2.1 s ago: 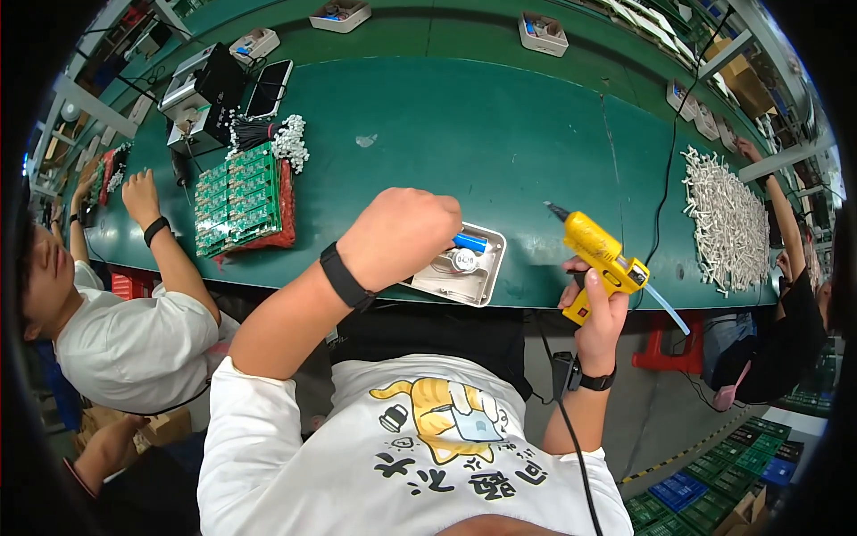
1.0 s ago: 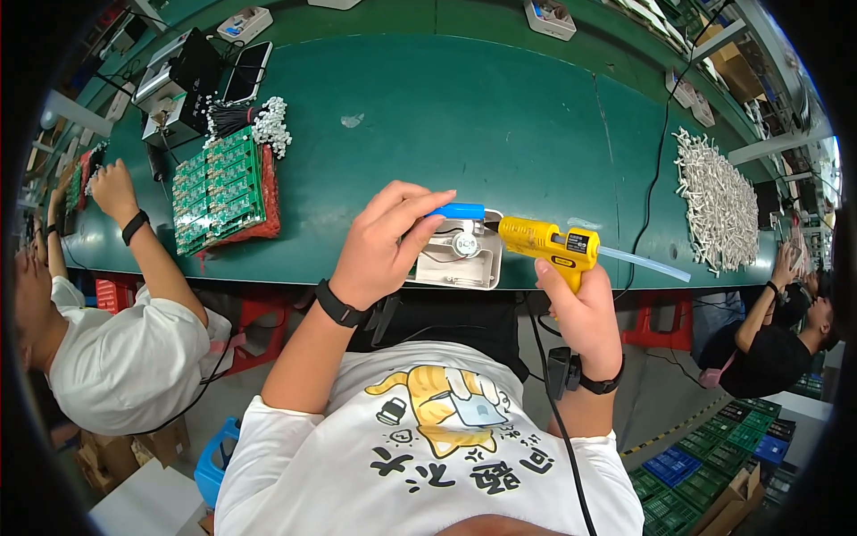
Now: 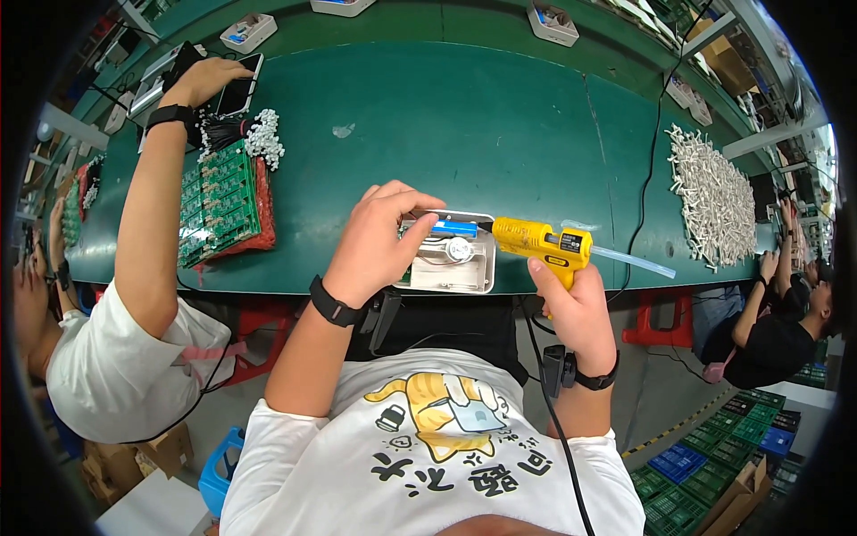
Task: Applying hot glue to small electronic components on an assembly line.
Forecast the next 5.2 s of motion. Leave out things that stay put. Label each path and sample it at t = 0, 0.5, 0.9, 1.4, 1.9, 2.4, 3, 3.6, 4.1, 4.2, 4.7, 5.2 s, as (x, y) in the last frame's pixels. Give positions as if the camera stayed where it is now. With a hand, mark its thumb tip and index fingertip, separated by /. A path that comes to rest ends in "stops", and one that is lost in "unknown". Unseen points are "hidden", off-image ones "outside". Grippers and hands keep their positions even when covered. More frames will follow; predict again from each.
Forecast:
yellow hot glue gun: (544, 244) (543, 258) (491, 245) (484, 235) (622, 218) (624, 196) (615, 178) (619, 182) (618, 184) (619, 180) (620, 180) (637, 223)
white plastic housing with electronics: (447, 253) (446, 253) (443, 257) (424, 258) (445, 108) (404, 13) stops
blue cylindrical battery: (454, 228) (453, 227) (434, 225) (423, 228) (453, 94) hidden hidden hidden hidden hidden hidden hidden
left hand: (431, 219)/(436, 210) (431, 220)/(436, 211) (412, 236)/(437, 210) (404, 230)/(427, 207) (422, 97)/(420, 93) (447, 66)/(448, 53) (463, 67)/(465, 80) (464, 79)/(466, 86) (473, 95)/(467, 94) (477, 99)/(470, 96) (477, 96)/(470, 96) (464, 83)/(455, 87)
right hand: (532, 263)/(531, 264) (533, 279)/(531, 270) (489, 273)/(488, 258) (485, 258)/(484, 248) (613, 229)/(597, 223) (629, 221)/(620, 213) (620, 222)/(613, 218) (624, 225)/(616, 226) (624, 226)/(611, 226) (625, 223)/(612, 220) (625, 223)/(611, 218) (622, 235)/(613, 221)

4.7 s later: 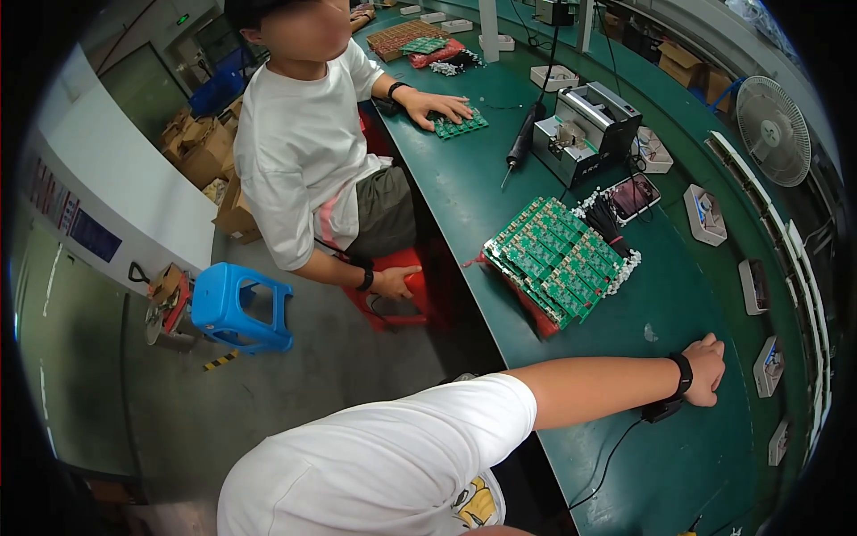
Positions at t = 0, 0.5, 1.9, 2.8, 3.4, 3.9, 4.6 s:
yellow hot glue gun: (688, 533) outside outside outside outside outside (621, 533)
white plastic housing with electronics: (704, 214) (704, 214) (709, 249) (638, 377) (651, 391) (611, 480) (600, 474)
white plastic housing with electronics: (754, 287) (754, 287) (754, 287) (671, 348) (662, 320) stops
blue cylindrical battery: hidden hidden hidden (637, 358) (654, 369) (617, 455) (626, 423)
left hand: (704, 396)/(702, 391) (710, 380)/(703, 374) (724, 240)/(712, 229) (655, 361)/(676, 354) (602, 398)/(609, 391) (600, 457)/(605, 451) (610, 443)/(617, 428)
right hand: outside outside outside outside outside outside outside/(613, 525)

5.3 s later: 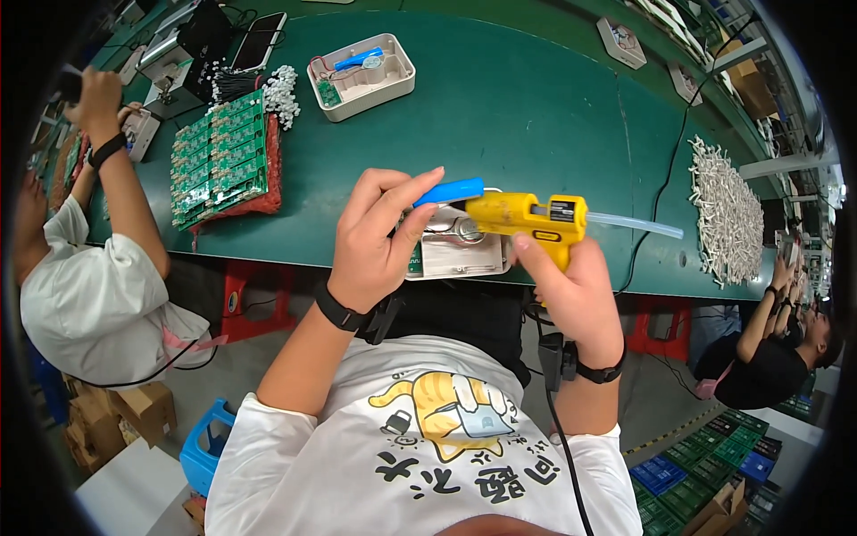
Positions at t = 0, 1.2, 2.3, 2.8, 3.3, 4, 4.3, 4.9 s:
yellow hot glue gun: (530, 220) (558, 223) (563, 241) (543, 241) (528, 227) (647, 229) (633, 222) (641, 223)
white plastic housing with electronics: (458, 239) (458, 239) (457, 229) (455, 223) (451, 224) (558, 123) (638, 24) (638, 24)
blue cylindrical battery: (450, 192) (471, 192) (463, 186) (456, 182) (443, 187) (555, 98) (631, 14) (631, 14)
left hand: (431, 208)/(437, 175) (439, 212)/(436, 204) (439, 204)/(447, 192) (424, 212)/(446, 191) (408, 224)/(445, 189) (494, 98)/(500, 98) (501, 30)/(500, 11) (437, 9)/outside
right hand: (519, 241)/(518, 249) (546, 240)/(542, 248) (550, 257)/(546, 263) (529, 257)/(526, 259) (505, 249)/(506, 243) (638, 235)/(627, 224) (628, 234)/(617, 224) (633, 231)/(619, 223)

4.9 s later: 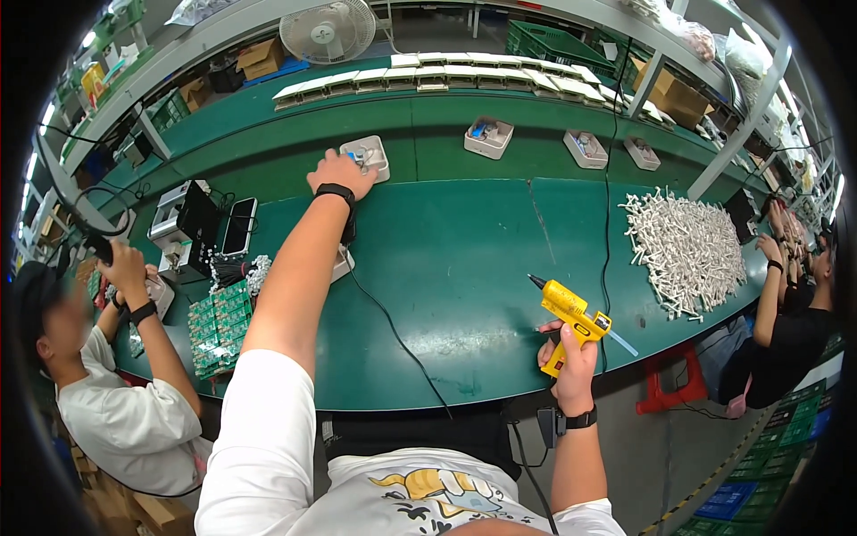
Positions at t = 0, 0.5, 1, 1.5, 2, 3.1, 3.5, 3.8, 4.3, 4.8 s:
yellow hot glue gun: (573, 315) (573, 317) (582, 310) (558, 328) (453, 355) (497, 362) (496, 351) (495, 351) (496, 362) (452, 357)
white plastic housing with electronics: (364, 159) (387, 151) (409, 363) stops
blue cylindrical battery: (352, 157) (370, 220) (410, 341) (415, 350) (374, 316) (401, 344) (402, 349) (406, 347) (406, 346) (387, 348)
left hand: (368, 177)/(347, 157) (392, 168)/(377, 161) (405, 392)/(387, 378) (404, 351)/(401, 343) (385, 330)/(374, 326) (401, 352)/(402, 336) (397, 346)/(398, 332) (399, 339)/(404, 326) (400, 343)/(409, 330) (387, 353)/(407, 326)
right hand: (566, 325)/(554, 322) (567, 326)/(553, 326) (579, 322)/(566, 320) (553, 343)/(542, 339) (447, 375)/(449, 366) (490, 378)/(491, 377) (486, 368)/(486, 367) (483, 369)/(486, 365) (484, 380)/(487, 372) (444, 379)/(446, 370)

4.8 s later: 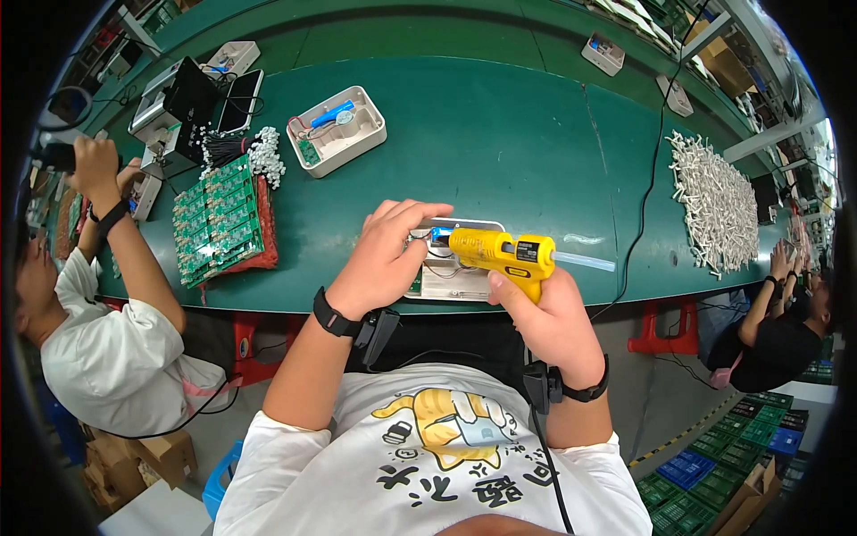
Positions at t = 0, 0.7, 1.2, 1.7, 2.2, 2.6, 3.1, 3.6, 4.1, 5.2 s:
yellow hot glue gun: (503, 253) (501, 247) (618, 235) (615, 231) (616, 230) (617, 230) (574, 267) (477, 262) (541, 269) (543, 265)
white plastic housing with electronics: (336, 130) (336, 130) (336, 130) (342, 123) (377, 154) (444, 270) (447, 278) stops
white plastic housing with electronics: (454, 261) (455, 262) (486, 116) (536, 32) stops
blue cylindrical battery: (441, 234) (441, 236) (469, 100) (510, 18) (510, 18) (510, 18) (510, 18) hidden hidden hidden
blue cylindrical battery: (331, 114) (331, 114) (331, 114) (333, 111) (361, 141) (457, 247) (449, 232) (409, 219) (440, 236) (455, 253)
left hand: (419, 243)/(447, 212) (410, 242)/(436, 211) (439, 107)/(443, 103) (348, 152)/(341, 120) (373, 201)/(351, 149) (431, 278)/(431, 240) (431, 254)/(425, 236) (400, 243)/(393, 222) (426, 250)/(423, 223) (433, 251)/(433, 240)
right hand: (494, 279)/(492, 269) (499, 269)/(494, 256) (611, 246)/(596, 238) (607, 244)/(592, 237) (607, 243)/(593, 236) (607, 242)/(593, 234) (571, 284)/(557, 274) (474, 287)/(472, 273) (528, 294)/(527, 283) (532, 287)/(528, 283)

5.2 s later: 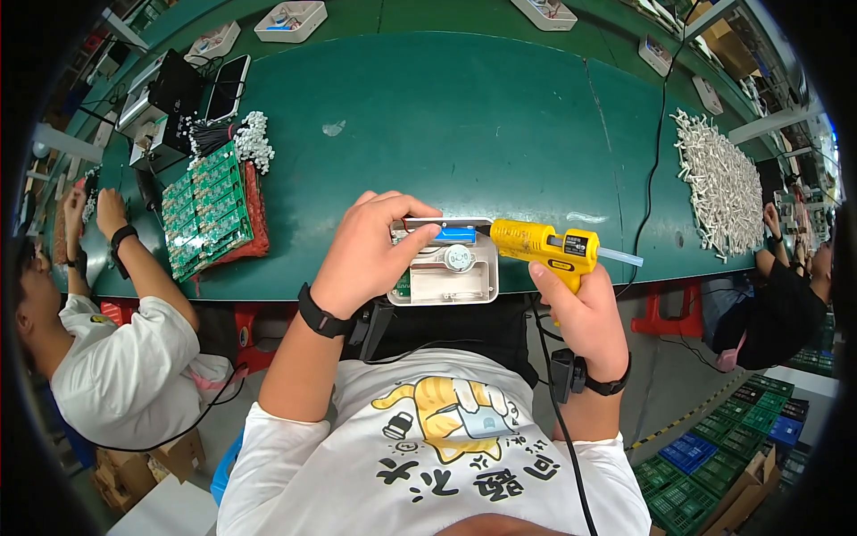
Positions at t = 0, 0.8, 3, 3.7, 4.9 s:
yellow hot glue gun: (546, 247) (550, 262) (612, 206) (627, 207) (498, 240)
white plastic housing with electronics: (445, 261) (443, 261) outside stops
white plastic housing with electronics: (291, 20) (291, 20) (341, 11) (489, 198) (454, 259)
blue cylindrical battery: (453, 234) (445, 233) outside stops
blue cylindrical battery: (279, 28) (279, 28) (325, 12) (519, 160) (422, 204)
left hand: (431, 232)/(431, 222) (417, 235)/(433, 215) (353, 37)/(328, 20) (459, 237)/(451, 162) (413, 227)/(401, 203)
right hand: (535, 270)/(531, 265) (533, 287)/(530, 273) (603, 222)/(588, 215) (623, 221)/(607, 213) (492, 267)/(490, 253)

